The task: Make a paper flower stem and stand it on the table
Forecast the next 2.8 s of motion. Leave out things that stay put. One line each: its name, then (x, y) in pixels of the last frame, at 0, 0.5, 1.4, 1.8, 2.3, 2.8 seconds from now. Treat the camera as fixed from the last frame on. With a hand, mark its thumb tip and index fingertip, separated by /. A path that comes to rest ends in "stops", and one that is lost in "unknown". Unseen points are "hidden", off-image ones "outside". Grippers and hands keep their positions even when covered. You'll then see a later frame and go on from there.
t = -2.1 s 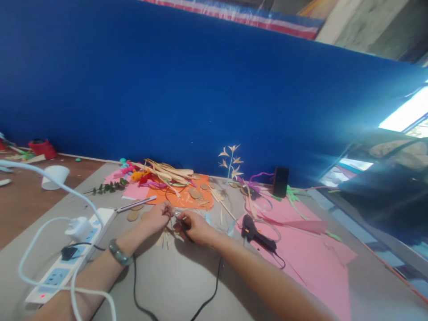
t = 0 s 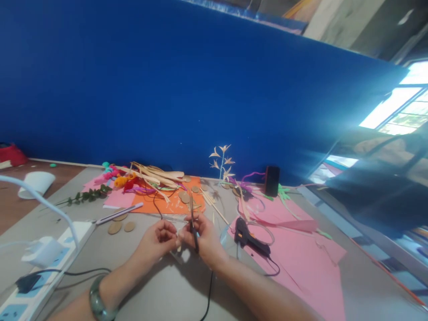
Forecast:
small beige paper petal piece: (179, 241) (180, 241) (175, 234) stops
left hand: (183, 242)/(174, 235) (184, 241)/(177, 244) (176, 227)/(173, 236) (176, 229)/(171, 232) stops

